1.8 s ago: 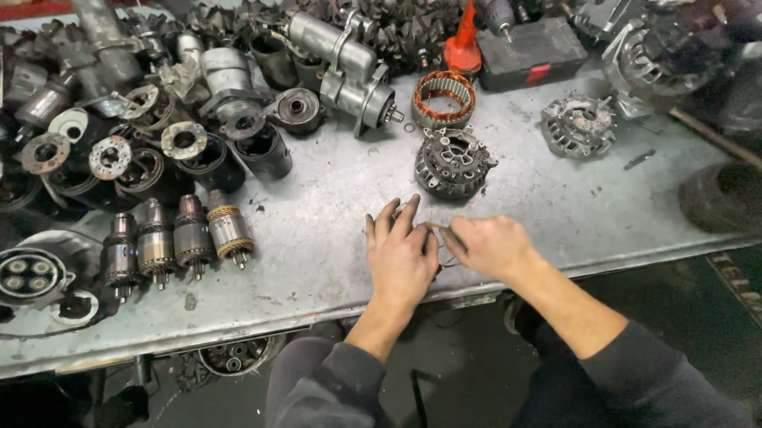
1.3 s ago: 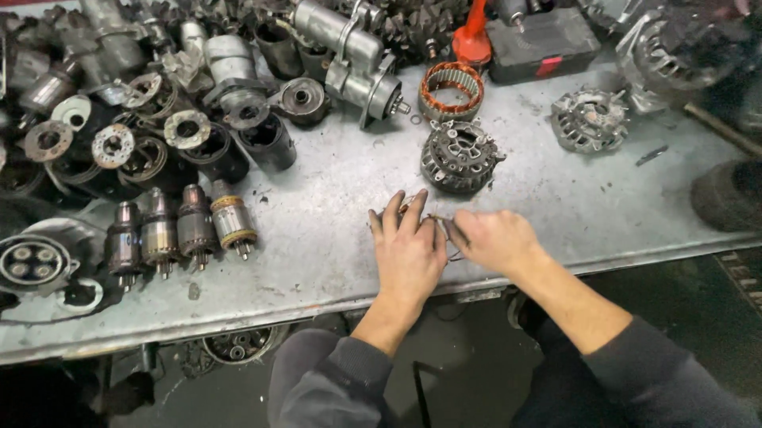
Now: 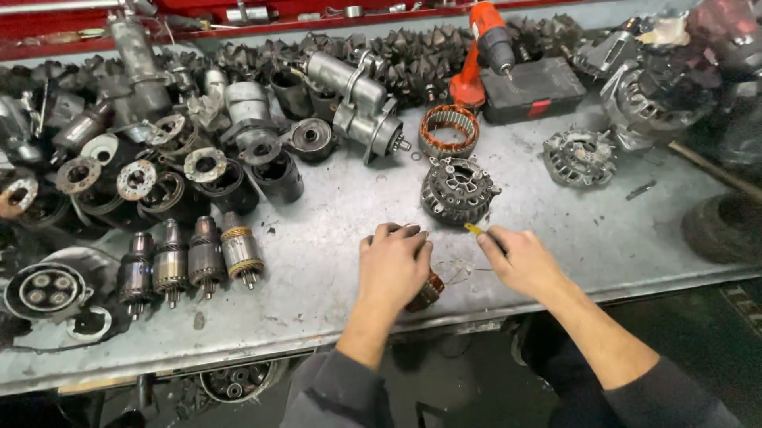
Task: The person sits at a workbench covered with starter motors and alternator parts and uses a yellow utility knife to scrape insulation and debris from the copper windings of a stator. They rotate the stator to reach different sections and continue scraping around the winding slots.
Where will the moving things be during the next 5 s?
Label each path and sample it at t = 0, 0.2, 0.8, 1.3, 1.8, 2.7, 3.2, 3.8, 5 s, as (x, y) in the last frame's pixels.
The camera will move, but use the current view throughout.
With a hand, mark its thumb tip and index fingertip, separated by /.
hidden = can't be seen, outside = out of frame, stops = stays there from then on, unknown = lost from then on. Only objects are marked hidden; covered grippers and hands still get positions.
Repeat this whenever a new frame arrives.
copper-wound stator ring: (417, 283) (413, 282) (425, 292) (421, 283) (421, 284) (421, 281) (419, 277) (416, 276) (416, 263)
yellow utility knife: (479, 233) (488, 222) (494, 245) (446, 241) (439, 247) (450, 222) (464, 214) (445, 255) (459, 255)
left hand: (428, 244)/(423, 236) (424, 247)/(425, 239) (427, 261)/(430, 238) (426, 253)/(424, 248) (427, 254)/(424, 251) (425, 256)/(421, 252) (431, 260)/(427, 256) (441, 262)/(433, 259) (453, 262)/(443, 257)
right hand: (483, 234)/(491, 239) (492, 233)/(490, 245) (498, 247)/(478, 244) (452, 241)/(465, 244) (445, 244)/(463, 249) (446, 237)/(461, 240) (456, 235)/(472, 237) (458, 253)/(478, 254) (469, 258)/(487, 261)

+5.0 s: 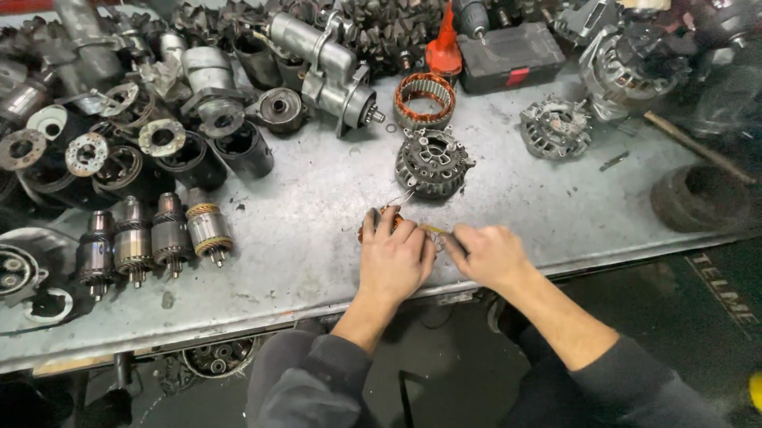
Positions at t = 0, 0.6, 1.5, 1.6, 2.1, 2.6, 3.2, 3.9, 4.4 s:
yellow utility knife: (438, 232) (435, 226) (451, 209) (459, 201) (459, 202) (446, 215) (457, 204) (439, 208) (435, 191)
left hand: (430, 239)/(421, 234) (426, 236)/(419, 228) (432, 236)/(425, 228) (432, 235)/(425, 229) (431, 235)/(425, 229) (431, 235)/(424, 229) (433, 236)/(424, 231) (411, 225)/(412, 217) (406, 226)/(407, 220)
right hand: (447, 235)/(467, 238) (443, 224)/(466, 227) (454, 220)/(474, 224) (457, 216)/(477, 223) (456, 217)/(475, 224) (453, 221)/(470, 227) (453, 222)/(472, 229) (445, 217)/(452, 221) (433, 206)/(459, 212)

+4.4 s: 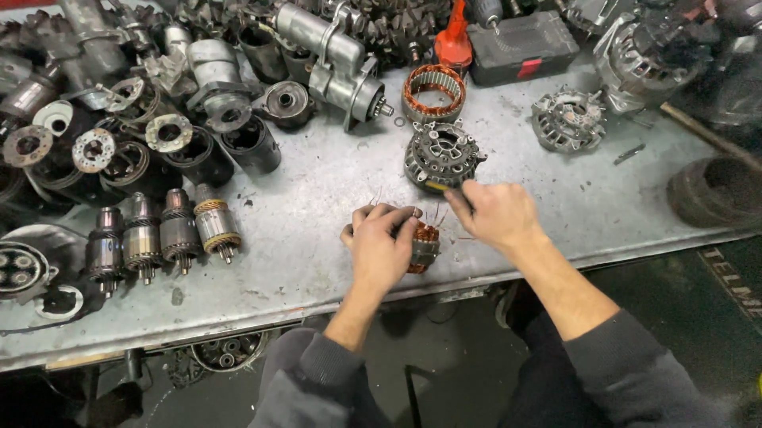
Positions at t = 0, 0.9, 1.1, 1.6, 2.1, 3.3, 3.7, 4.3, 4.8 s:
yellow utility knife: (444, 189) (440, 221) (464, 188) (481, 177) (455, 202) (458, 169) (423, 217) (427, 213) (478, 193)
left hand: (415, 224)/(416, 218) (432, 234)/(431, 224) (434, 232)/(434, 223) (436, 232)/(433, 223) (425, 229)/(419, 222) (410, 227)/(408, 221) (409, 226)/(409, 217) (410, 232)/(409, 224) (414, 232)/(396, 237)
right hand: (443, 204)/(469, 210) (455, 212)/(481, 218) (460, 206)/(484, 215) (466, 203)/(491, 214) (457, 213)/(479, 221) (445, 192)/(464, 203) (435, 207)/(455, 213) (436, 212)/(452, 214) (480, 202)/(474, 219)

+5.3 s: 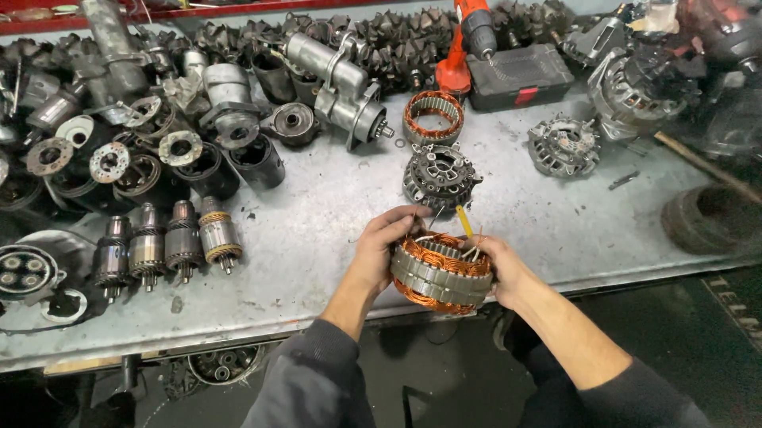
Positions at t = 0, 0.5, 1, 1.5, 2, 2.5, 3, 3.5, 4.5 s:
copper-wound stator ring: (441, 272) (432, 262) (415, 268) stops
yellow utility knife: (466, 225) (472, 228) (452, 249) (467, 239) (463, 247) (448, 224) (419, 230) (410, 229) (422, 221)
left hand: (406, 220)/(422, 212) (408, 215)/(416, 214) (404, 226)/(409, 224) (406, 234)/(410, 228) (407, 231)/(408, 225) (410, 235)/(406, 229) stops
right hand: (468, 242)/(455, 246) (466, 245)/(459, 246) (444, 263)/(458, 252) (452, 253)/(455, 243) (447, 266)/(444, 237) (436, 240)/(440, 223) (423, 224)/(446, 221) (424, 219)/(447, 219) (433, 221)/(455, 223)

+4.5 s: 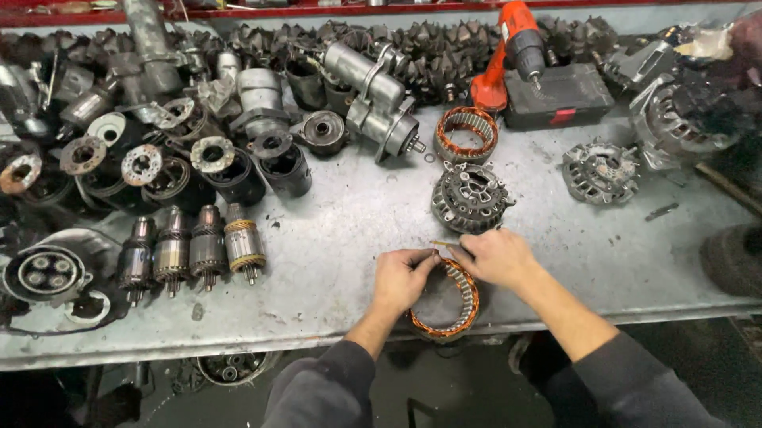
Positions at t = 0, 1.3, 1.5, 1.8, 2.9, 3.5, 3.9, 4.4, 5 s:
yellow utility knife: (448, 244) (438, 249) (448, 250) (452, 238) (459, 232) (455, 243) (437, 252) (433, 257) (436, 232)
right hand: (460, 245)/(482, 248) (444, 255)/(464, 257) (447, 252)/(468, 256) (452, 253)/(472, 256) (462, 242)/(479, 246) (462, 252)/(452, 239) (450, 259)/(434, 239) (445, 256)/(437, 244) (437, 244)/(430, 233)

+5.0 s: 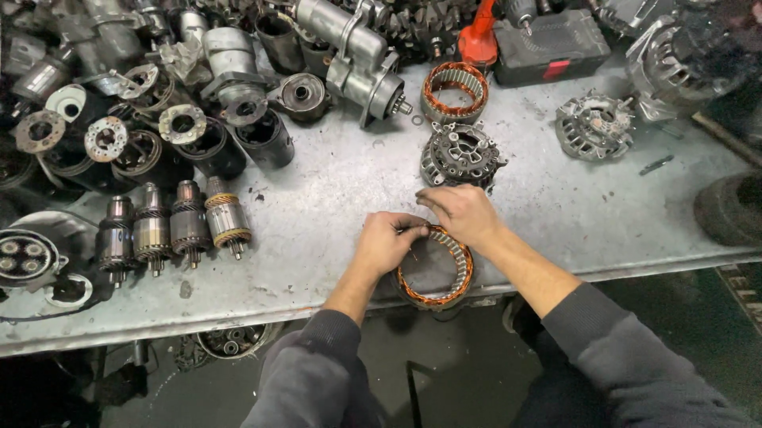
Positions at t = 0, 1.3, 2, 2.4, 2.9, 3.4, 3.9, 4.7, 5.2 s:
copper-wound stator ring: (433, 269) (432, 276) (400, 260) (397, 258) (402, 270) (402, 267) (404, 269) (396, 265) (393, 266)
yellow utility knife: (426, 199) (488, 204) (463, 212) (456, 215) (455, 223) (451, 215) (437, 216) (442, 204) (445, 212)
left hand: (425, 234)/(424, 225) (394, 265)/(399, 248) (384, 219)/(389, 204) (392, 200)/(381, 194) (428, 256)/(409, 235) (423, 278)/(422, 247) (423, 298)/(420, 239) (446, 255)/(423, 242) (437, 233)/(425, 237)
right hand: (427, 210)/(420, 200) (457, 228)/(471, 228) (430, 246)/(446, 224) (431, 241)/(446, 232) (435, 269)/(443, 225) (441, 231)/(438, 223) (439, 226)/(431, 236) (445, 214)/(437, 225) (453, 220)/(447, 223)

